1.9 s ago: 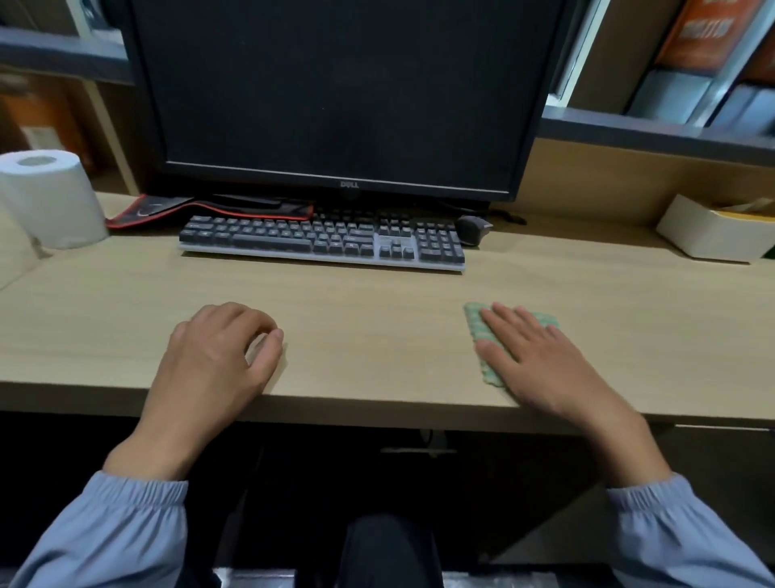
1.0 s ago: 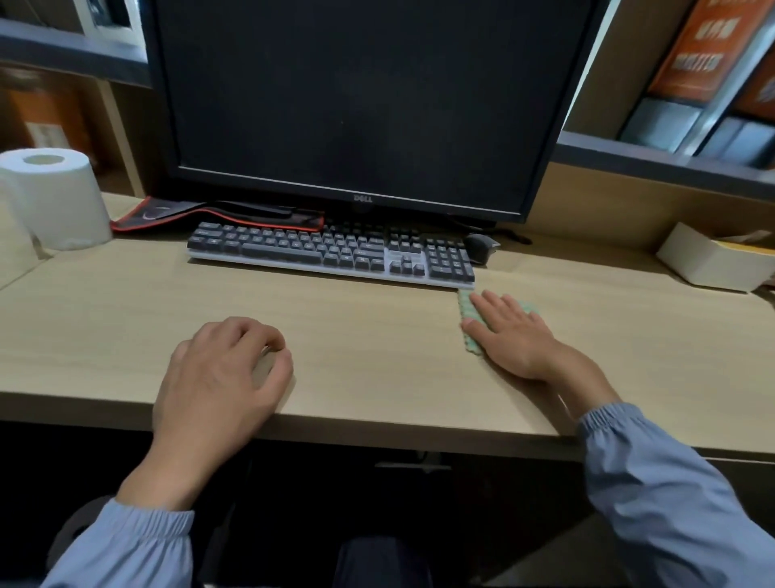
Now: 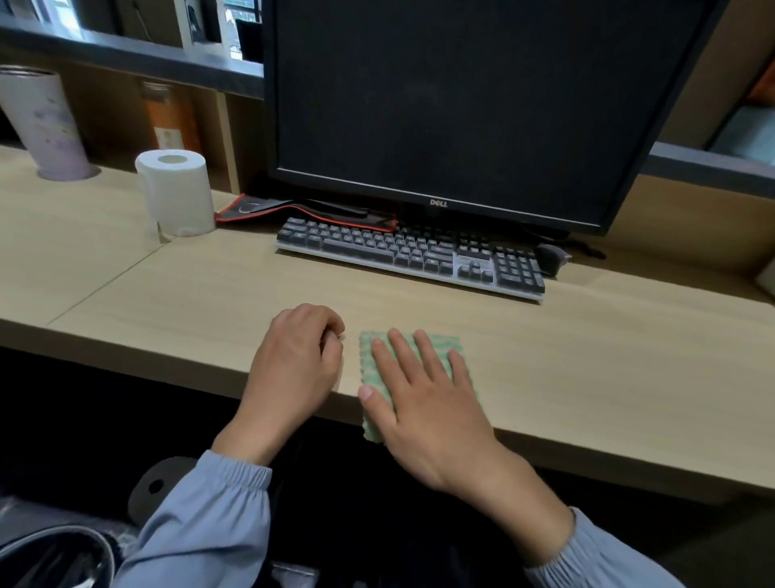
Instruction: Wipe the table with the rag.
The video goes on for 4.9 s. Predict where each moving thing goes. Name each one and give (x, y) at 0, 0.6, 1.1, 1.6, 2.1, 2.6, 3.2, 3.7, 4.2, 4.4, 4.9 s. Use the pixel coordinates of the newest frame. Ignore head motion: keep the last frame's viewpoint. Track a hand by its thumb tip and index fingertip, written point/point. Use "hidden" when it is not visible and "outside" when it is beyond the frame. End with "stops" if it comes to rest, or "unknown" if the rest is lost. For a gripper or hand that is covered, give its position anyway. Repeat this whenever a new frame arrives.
green striped rag: (412, 382) (378, 322) (375, 333) (309, 371) (332, 293) (297, 361) (132, 327) (213, 277) (262, 283) (301, 291) (311, 296)
left hand: (325, 339)/(337, 337) (338, 310)/(348, 301) (399, 342)/(397, 305) (351, 366)/(340, 324) (358, 293)/(356, 269) (323, 369)/(330, 321) (151, 323)/(176, 292) (228, 277)/(245, 252) (281, 282)/(291, 258) (323, 294)/(331, 268) (331, 298)/(340, 270)
right hand: (367, 386)/(377, 336) (374, 307)/(381, 282) (435, 346)/(431, 349) (391, 338)/(390, 341) (390, 342)/(389, 337) (390, 344)/(389, 336) (346, 337)/(348, 341) (344, 341)/(349, 345) (346, 339)/(350, 343) (347, 339)/(350, 339) (351, 345)/(352, 338)

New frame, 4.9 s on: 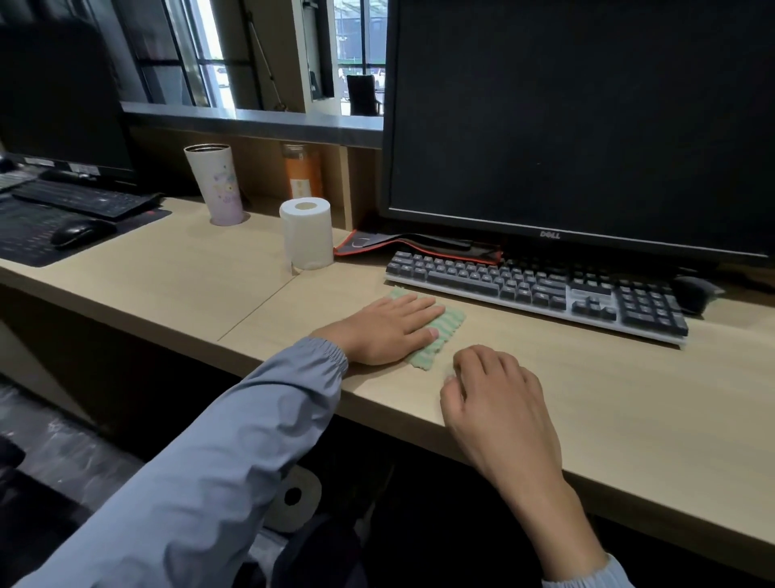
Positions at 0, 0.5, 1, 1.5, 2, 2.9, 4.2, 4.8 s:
green striped rag: (417, 326) (315, 304) (284, 346) (401, 388) (576, 435) (697, 451) (770, 349) outside
left hand: (436, 330)/(444, 302) (332, 306)/(341, 283) (300, 348)/(318, 318) (425, 385)/(438, 345) (616, 440)/(609, 388) (608, 408)/(590, 399) (658, 418)/(640, 406) (647, 418)/(633, 403)
right hand: (458, 379)/(458, 371) (463, 380)/(456, 371) (460, 379)/(456, 371) (484, 361)/(473, 346) (638, 400)/(615, 384) (646, 445)/(643, 392) (742, 349)/(727, 321) outside/(745, 441)

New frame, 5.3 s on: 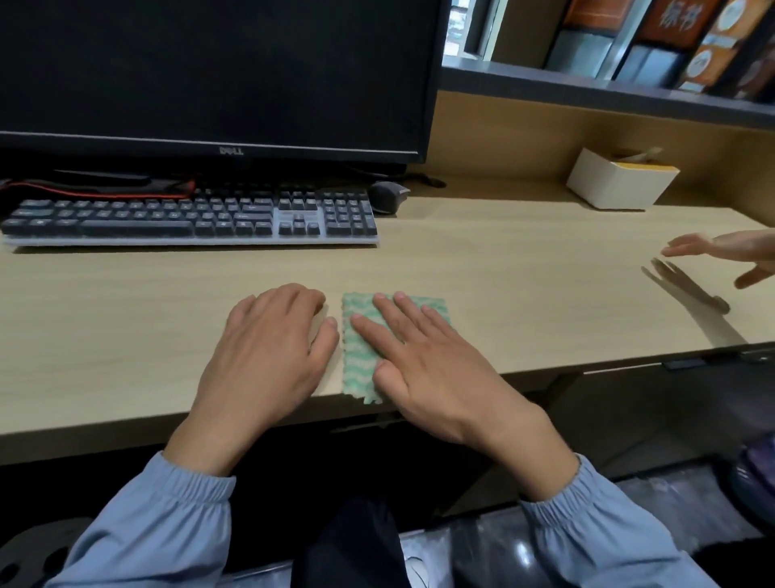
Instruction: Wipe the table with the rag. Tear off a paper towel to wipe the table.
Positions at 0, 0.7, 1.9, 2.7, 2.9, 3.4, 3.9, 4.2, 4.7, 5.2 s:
green striped rag: (395, 344) (471, 307) (439, 207) (424, 205) stops
left hand: (327, 321)/(319, 314) (367, 314)/(357, 294) (374, 316)/(362, 276) (143, 283)/(145, 265) (5, 285)/(10, 270) outside outside outside outside outside
right hand: (382, 358)/(355, 309) (445, 318)/(437, 279) (418, 206)/(415, 192) (233, 253)/(237, 267) (96, 267)/(106, 280) outside outside outside outside outside

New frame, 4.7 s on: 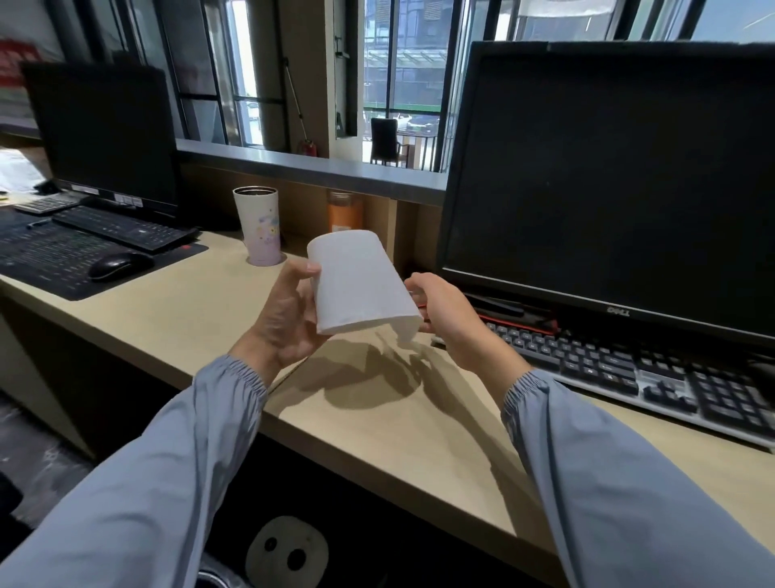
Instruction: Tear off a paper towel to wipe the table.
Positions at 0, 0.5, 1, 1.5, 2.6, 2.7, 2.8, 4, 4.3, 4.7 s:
white paper roll: (351, 282) (348, 308) (354, 329) (382, 345) (346, 278) (354, 269) stops
white paper towel sheet: (403, 310) (409, 332) (410, 327) (430, 309) (459, 336) (453, 345) (449, 348) (435, 382) (394, 407) (344, 412)
left hand: (323, 262)/(350, 261) (340, 282)/(355, 292) (343, 308)/(368, 306) (365, 291)/(382, 301) (369, 254)/(319, 224) (374, 252)/(325, 220) (379, 254)/(332, 219) (413, 360)/(415, 363) (369, 375)/(361, 369) (321, 394)/(314, 381)
right hand: (411, 278)/(398, 289) (398, 280)/(391, 307) (420, 273)/(416, 299) (408, 282)/(407, 306) (466, 287)/(473, 312) (460, 294)/(469, 318) (452, 298)/(461, 320) (450, 321)/(446, 346) (417, 367)/(437, 374) (357, 389)/(365, 364)

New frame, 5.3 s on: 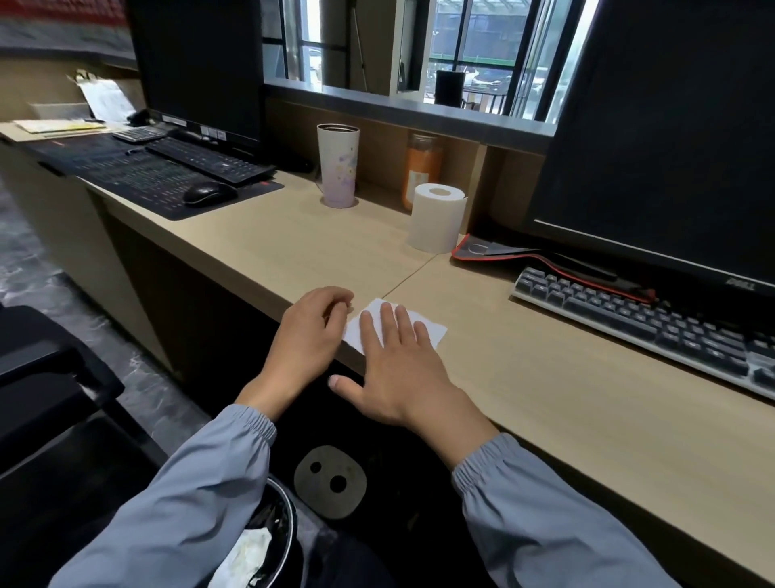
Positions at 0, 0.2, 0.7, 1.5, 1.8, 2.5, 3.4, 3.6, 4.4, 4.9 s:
white paper towel sheet: (392, 333) (389, 331) (435, 359) (416, 342) (393, 326) (576, 430) (669, 479) outside outside outside
left hand: (339, 303)/(351, 298) (335, 305)/(348, 298) (377, 325)/(382, 321) (362, 318)/(372, 311) (343, 312)/(354, 308) (481, 356)/(482, 346) (554, 412)/(556, 401) (565, 416)/(559, 403) outside outside
right hand: (334, 376)/(367, 308) (338, 376)/(373, 305) (393, 410)/(426, 332) (370, 396)/(400, 317) (352, 379)/(380, 303) (527, 496)/(563, 399) (616, 550)/(653, 449) outside outside outside

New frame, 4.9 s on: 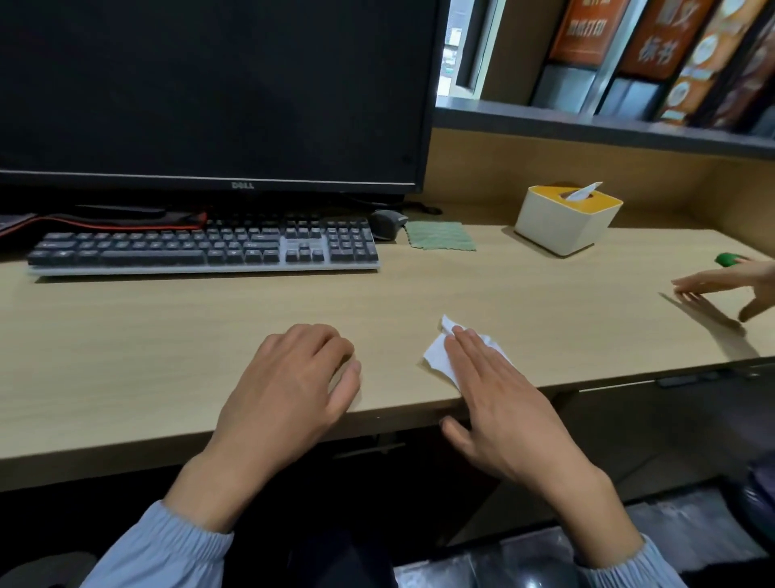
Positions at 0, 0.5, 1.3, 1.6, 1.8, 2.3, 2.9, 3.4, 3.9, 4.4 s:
white paper towel sheet: (465, 356) (500, 349) (486, 321) (464, 277) (459, 261) (468, 297) (473, 354) (411, 270) (404, 266) (416, 361)
left hand: (348, 367)/(344, 364) (388, 359)/(377, 356) (387, 356)/(383, 359) (388, 354)/(382, 357) (386, 355)/(382, 357) (384, 354)/(383, 354) (359, 348)/(354, 351) (347, 345)/(340, 352) (341, 345)/(338, 350) (311, 352)/(309, 355)
right hand: (449, 417)/(452, 338) (485, 406)/(486, 327) (465, 340)/(477, 308) (443, 286)/(456, 266) (436, 262)/(453, 249) (440, 313)/(452, 278) (439, 388)/(447, 332) (383, 280)/(393, 257) (369, 280)/(386, 252) (383, 416)/(388, 340)

